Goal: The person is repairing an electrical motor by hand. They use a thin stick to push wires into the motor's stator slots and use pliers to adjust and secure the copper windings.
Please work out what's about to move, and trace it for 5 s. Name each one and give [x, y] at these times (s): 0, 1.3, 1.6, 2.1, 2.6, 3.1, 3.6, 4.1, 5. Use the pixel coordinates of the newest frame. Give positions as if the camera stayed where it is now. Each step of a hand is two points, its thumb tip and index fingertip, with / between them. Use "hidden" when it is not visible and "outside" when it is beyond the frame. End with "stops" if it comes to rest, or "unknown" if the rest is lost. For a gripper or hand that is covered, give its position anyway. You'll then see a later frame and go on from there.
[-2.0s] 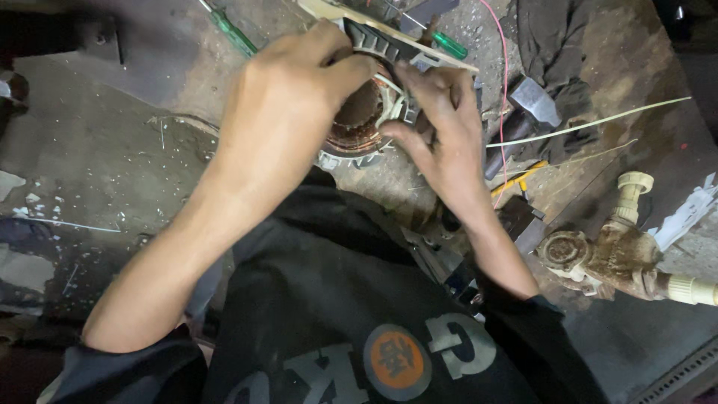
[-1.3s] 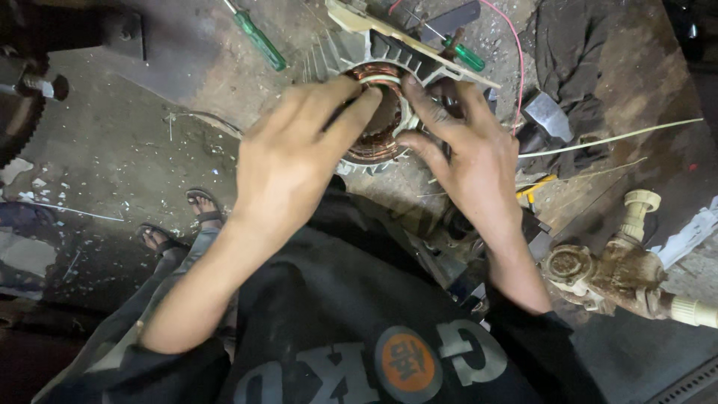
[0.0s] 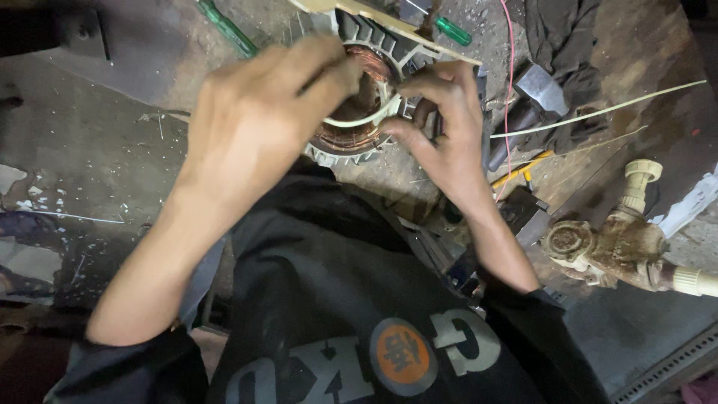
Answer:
finned motor stator with copper windings: [350, 99] [350, 98] [354, 100] [332, 94] [343, 91] [346, 98] [344, 95] [349, 103] [338, 98]
left hand: [319, 86]/[355, 50] [335, 119]/[367, 60] [341, 119]/[368, 67] [313, 105]/[274, 37] [323, 80]/[328, 24] [315, 96]/[340, 67] [313, 89]/[346, 61] [329, 150]/[345, 97] [300, 165]/[329, 149]
right hand: [379, 130]/[409, 89] [375, 130]/[390, 81] [384, 130]/[400, 81] [365, 134]/[383, 82] [353, 141]/[389, 112] [355, 141]/[381, 114] [381, 132]/[382, 91] [367, 154]/[381, 115] [382, 178]/[387, 151]

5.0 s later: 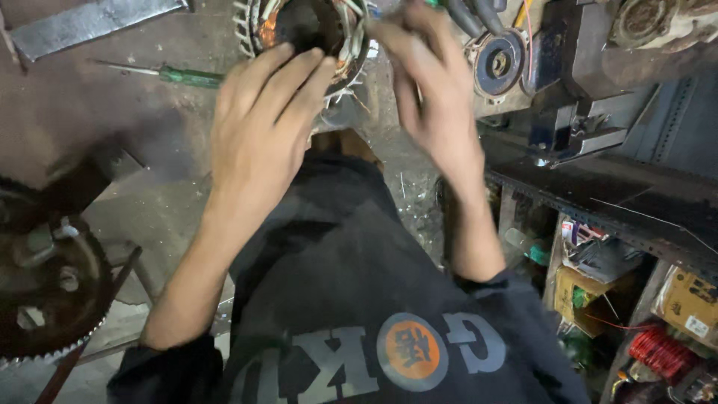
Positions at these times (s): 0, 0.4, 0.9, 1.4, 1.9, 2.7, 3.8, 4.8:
finned motor stator with copper windings: [305, 31] [307, 24] [307, 17] [310, 16] [308, 19] [313, 21] [314, 28] [314, 28]
left hand: [314, 108]/[322, 70] [342, 103]/[350, 76] [343, 96]/[347, 75] [350, 100]/[343, 75] [351, 99]/[344, 77] [342, 108]/[337, 75] [355, 204]/[344, 189] [408, 117]/[405, 93]
right hand: [391, 65]/[373, 28] [361, 109]/[366, 90] [395, 109]/[402, 84] [405, 110]/[401, 105] [431, 101]/[440, 82] [365, 116]/[377, 87] [392, 88]/[393, 71] [709, 130]/[715, 134]

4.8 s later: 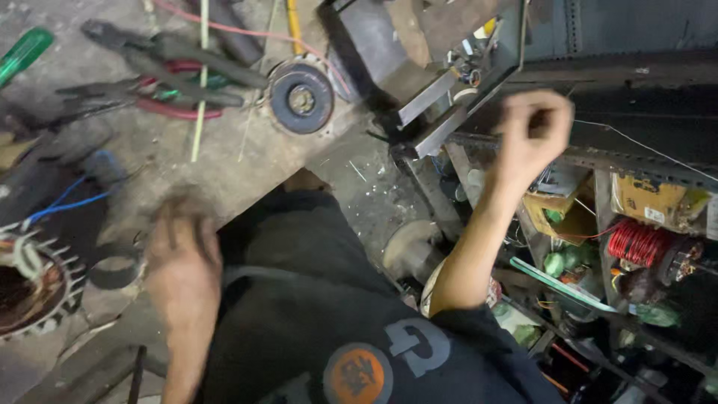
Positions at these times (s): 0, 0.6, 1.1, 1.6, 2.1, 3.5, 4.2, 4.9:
left hand: [208, 222]/[188, 202] [190, 209]/[165, 193] [271, 261]/[251, 229] [221, 303]/[205, 269] [210, 289]/[187, 253] [43, 318]/outside [6, 332]/outside outside
right hand: [517, 95]/[522, 99] [548, 25]/[547, 22] [250, 189]/[225, 172] [186, 163]/[152, 142] [107, 234]/[61, 228] [71, 254]/outside [220, 209]/[206, 203] [215, 143]/[210, 133]

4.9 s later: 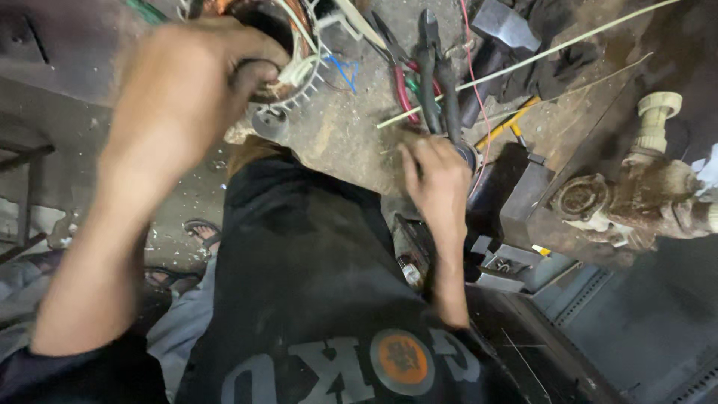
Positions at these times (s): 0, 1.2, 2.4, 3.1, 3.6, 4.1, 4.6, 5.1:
finned motor stator with copper windings: [269, 39] [254, 22] [282, 26] [271, 20] [266, 20] [269, 22] [283, 25] [280, 27]
large dark-handled pliers: [435, 73] [452, 114] [437, 101] [366, 66] [333, 52] [314, 33] [298, 29] [312, 49]
left hand: [263, 74]/[276, 51] [239, 54]/[226, 35] [268, 60]/[275, 64] [261, 67]/[261, 36] [251, 70]/[258, 31] [269, 79]/[267, 61] [273, 65]/[264, 49] [274, 60]/[261, 48]
right hand: [402, 148]/[409, 142] [405, 125]/[444, 103] [431, 141]/[445, 103] [364, 91]/[403, 72] [359, 29]/[384, 53] [332, 10]/[363, 36] [298, 2]/[335, 34] [336, 24]/[336, 17]

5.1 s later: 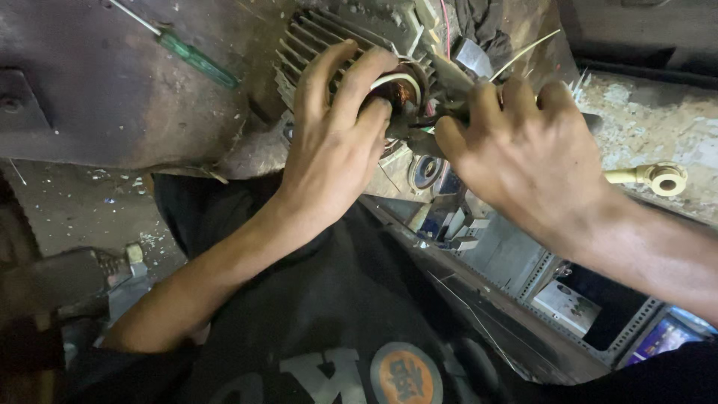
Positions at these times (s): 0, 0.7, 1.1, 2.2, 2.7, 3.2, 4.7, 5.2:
finned motor stator with copper windings: [365, 84] [362, 75] [371, 78] [374, 82] [374, 79] [368, 77] [378, 93] [380, 95]
large dark-handled pliers: [447, 127] [497, 181] [492, 170] [466, 138] [447, 131] [432, 146] [462, 158] [433, 144]
left hand: [381, 122]/[372, 112] [369, 156]/[376, 128] [376, 150]/[370, 145] [381, 127]/[386, 107] [376, 123]/[386, 107] [367, 132]/[376, 102] [365, 145]/[369, 130] [355, 125]/[361, 120]
right hand: [484, 120]/[486, 115] [512, 206]/[517, 174] [514, 200]/[523, 166] [501, 150]/[508, 146] [486, 136]/[505, 145] [426, 160]/[457, 158] [473, 182]/[487, 165] [469, 150]/[469, 156]

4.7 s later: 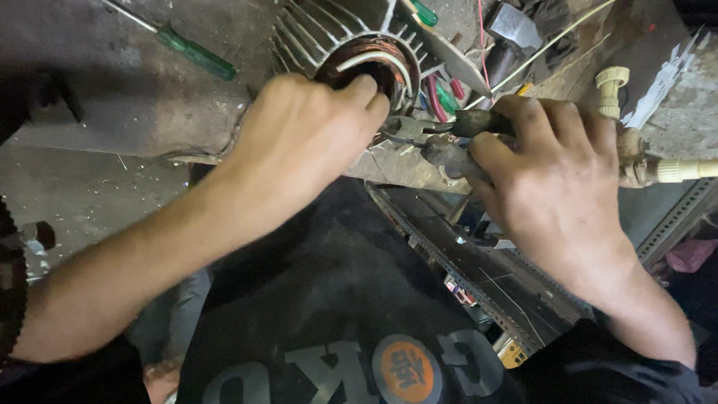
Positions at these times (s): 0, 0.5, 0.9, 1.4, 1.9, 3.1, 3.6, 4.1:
finned motor stator with copper windings: [357, 70] [351, 71] [344, 63] [355, 78] [354, 91] [366, 92] [358, 87] [358, 88]
large dark-handled pliers: [460, 140] [424, 124] [405, 136] [401, 153] [433, 202] [431, 156] [402, 147] [384, 161]
left hand: [348, 128]/[353, 111] [332, 106]/[332, 100] [333, 100]/[337, 95] [356, 103]/[347, 96] [295, 240]/[292, 224] [350, 111]/[347, 108] [344, 105]/[353, 102] [355, 106]/[356, 101]
right hand: [474, 169]/[489, 148] [465, 131]/[468, 138] [415, 172]/[424, 150] [383, 178]/[404, 171] [407, 222]/[418, 203] [437, 197]/[450, 170] [421, 185]/[426, 167] [380, 189]/[392, 171]

